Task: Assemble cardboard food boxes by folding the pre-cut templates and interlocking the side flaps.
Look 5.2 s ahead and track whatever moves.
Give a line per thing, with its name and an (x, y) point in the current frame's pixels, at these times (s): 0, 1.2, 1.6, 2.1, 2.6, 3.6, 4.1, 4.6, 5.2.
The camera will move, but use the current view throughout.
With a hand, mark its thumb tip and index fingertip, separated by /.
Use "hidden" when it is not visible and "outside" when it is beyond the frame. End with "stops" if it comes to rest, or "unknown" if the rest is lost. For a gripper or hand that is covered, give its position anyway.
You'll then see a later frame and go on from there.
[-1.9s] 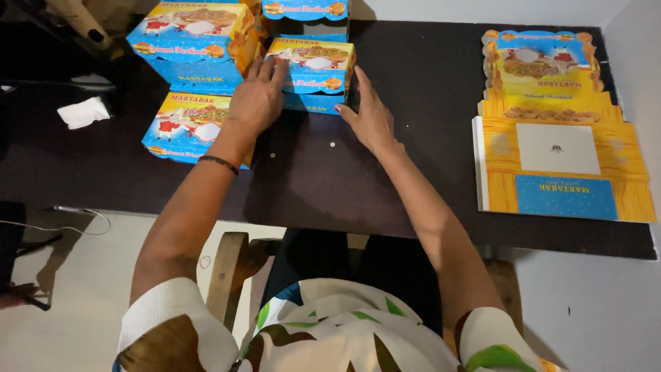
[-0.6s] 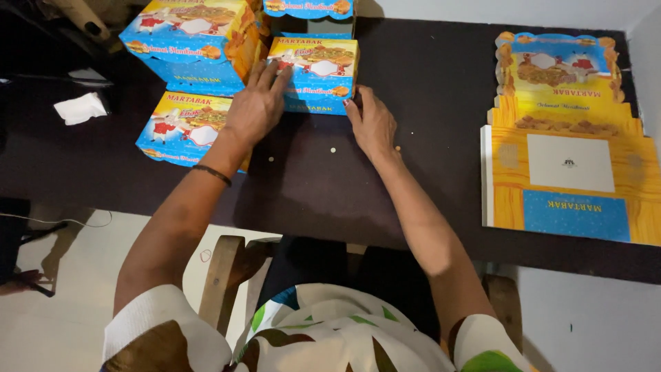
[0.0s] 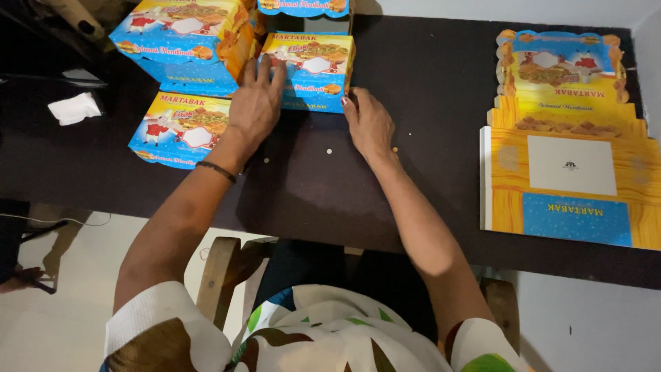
blue and yellow martabak box: (307, 70) (348, 67) (347, 66) (350, 64) (357, 62) stops
left hand: (269, 89)/(279, 61) (318, 93)/(322, 69) (323, 106)/(309, 64) (315, 85)/(312, 66) (323, 78)/(320, 69) (319, 95)/(317, 90) (322, 88)/(316, 81) (327, 86)/(316, 89) (327, 92)/(316, 90)
right hand: (347, 100)/(353, 93) (380, 94)/(388, 62) (380, 98)/(391, 64) (379, 97)/(395, 61) (384, 98)/(399, 62) (393, 94)/(398, 58) (392, 92)/(392, 59) (385, 95)/(391, 62) (381, 101)/(392, 63)

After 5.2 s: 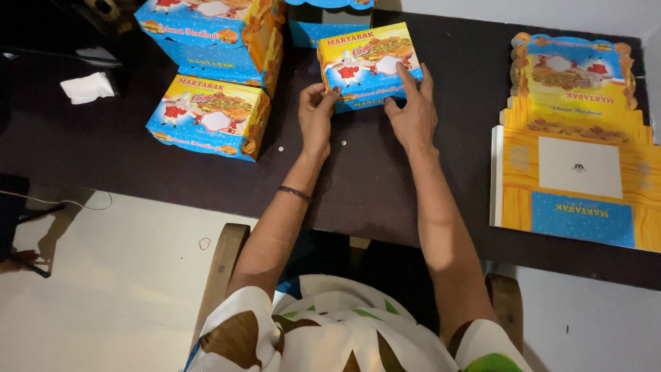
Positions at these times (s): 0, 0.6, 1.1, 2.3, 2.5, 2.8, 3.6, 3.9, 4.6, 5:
blue and yellow martabak box: (369, 66) (369, 66) (371, 69) (389, 70) (418, 60) (451, 57) (471, 57) (476, 56) (469, 72) (469, 72)
blue and yellow martabak box: (329, 13) (329, 13) (329, 13) (329, 13) (329, 13) (329, 13) (349, 29) (368, 61) (372, 121) (345, 179)
left hand: (335, 90)/(324, 88) (336, 90)/(324, 90) (335, 91)/(326, 91) (339, 91)/(339, 85) (338, 77)/(335, 71) (332, 38)/(332, 19) (362, 62)/(366, 56) (390, 97)/(390, 93) (394, 156)/(393, 153) (363, 178)/(358, 176)
right hand: (387, 102)/(401, 65) (390, 102)/(400, 65) (411, 82)/(433, 60) (435, 72)/(442, 75) (461, 75)/(464, 76) (489, 79)/(495, 79) (508, 76)/(511, 77) (505, 75)/(523, 73) (434, 134)/(459, 99) (391, 169)/(391, 150)

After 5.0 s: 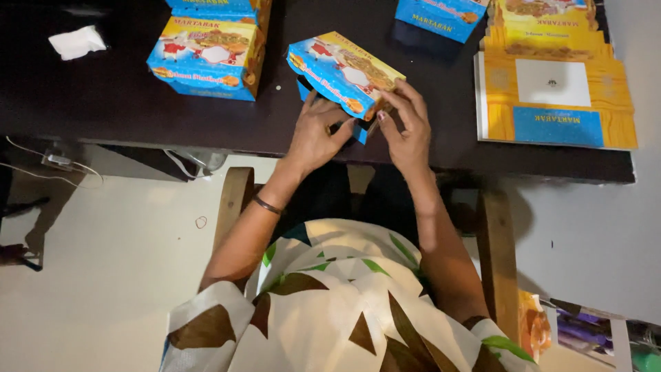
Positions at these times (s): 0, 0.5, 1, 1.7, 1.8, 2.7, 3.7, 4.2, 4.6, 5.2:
blue and yellow martabak box: (346, 83) (353, 90) (349, 89) (345, 87) (360, 90) (358, 84) (357, 77) (354, 69) stops
left hand: (357, 123)/(353, 123) (345, 125)/(352, 111) (351, 122)/(355, 115) (350, 125)/(349, 126) (352, 127)/(351, 127) (356, 124)/(355, 125) (362, 123)/(361, 125) (360, 123)/(357, 123) (350, 105)/(352, 92) (362, 98)/(365, 96)
right hand: (383, 112)/(383, 92) (382, 125)/(373, 105) (374, 129)/(361, 111) (397, 124)/(413, 94) (397, 120)/(415, 89) (363, 131)/(374, 127) (374, 126)/(388, 117) (380, 124)/(387, 118) (384, 105)/(375, 91) (387, 102)/(372, 93)

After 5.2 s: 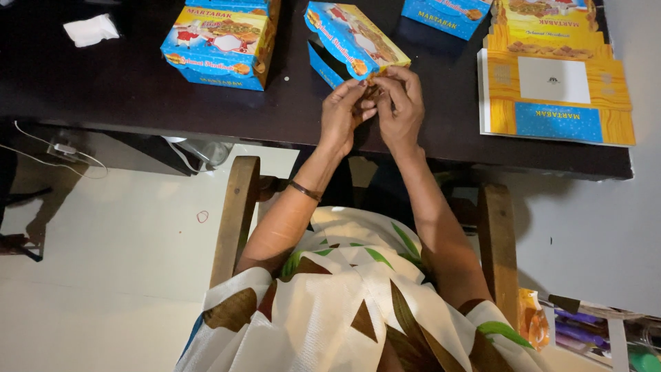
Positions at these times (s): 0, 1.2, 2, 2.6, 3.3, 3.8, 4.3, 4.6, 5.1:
left hand: (364, 85)/(366, 83) (371, 90)/(373, 89) (372, 94)/(373, 88) (371, 93)/(373, 94) (373, 92)/(376, 102) (367, 99)/(370, 101) (354, 101)/(356, 103) (350, 105)/(348, 104) (314, 35)/(329, 35)
right hand: (388, 88)/(374, 79) (386, 81)/(380, 82) (385, 81)/(383, 84) (382, 93)/(374, 89) (389, 88)/(383, 70) (381, 98)/(375, 77) (375, 103)/(367, 85) (369, 108)/(364, 95) (396, 100)/(394, 85)

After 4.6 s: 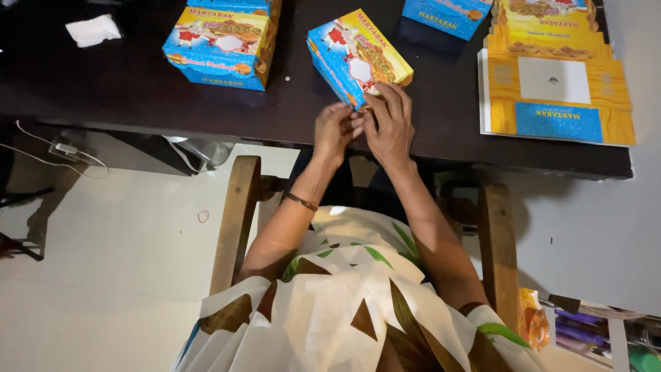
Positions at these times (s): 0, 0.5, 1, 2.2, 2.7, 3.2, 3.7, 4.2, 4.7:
blue and yellow martabak box: (358, 60) (365, 61) (394, 68) (398, 72) stops
left hand: (351, 106)/(348, 105) (315, 36)/(329, 36) (359, 87)/(355, 84) (387, 105)/(377, 110) (393, 105)/(386, 112) (392, 101)/(386, 110) (387, 101)/(383, 110) (386, 105)/(381, 117) (347, 92)/(346, 99)
right hand: (369, 109)/(364, 96) (396, 101)/(394, 86) (452, 72)/(444, 51) (405, 115)/(401, 108) (413, 115)/(411, 103) (416, 114)/(426, 108) (412, 111)/(413, 106) (407, 116)/(406, 115) (400, 117)/(398, 120)

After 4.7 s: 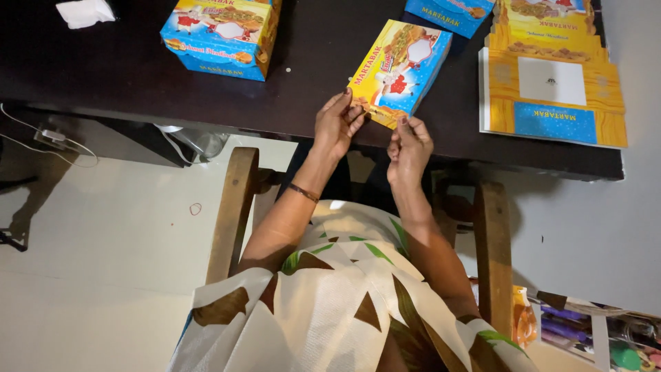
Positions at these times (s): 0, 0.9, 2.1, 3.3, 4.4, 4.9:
blue and yellow martabak box: (401, 72) (394, 69) (393, 72) (358, 69) stops
left hand: (351, 90)/(350, 97) (418, 100)/(406, 56) (418, 99)/(415, 61) (369, 103)/(387, 68) (372, 102)/(381, 76) (372, 102)/(381, 77)
right hand: (403, 117)/(401, 120) (384, 124)/(383, 125) (447, 45)/(441, 47) (397, 100)/(402, 97) stops

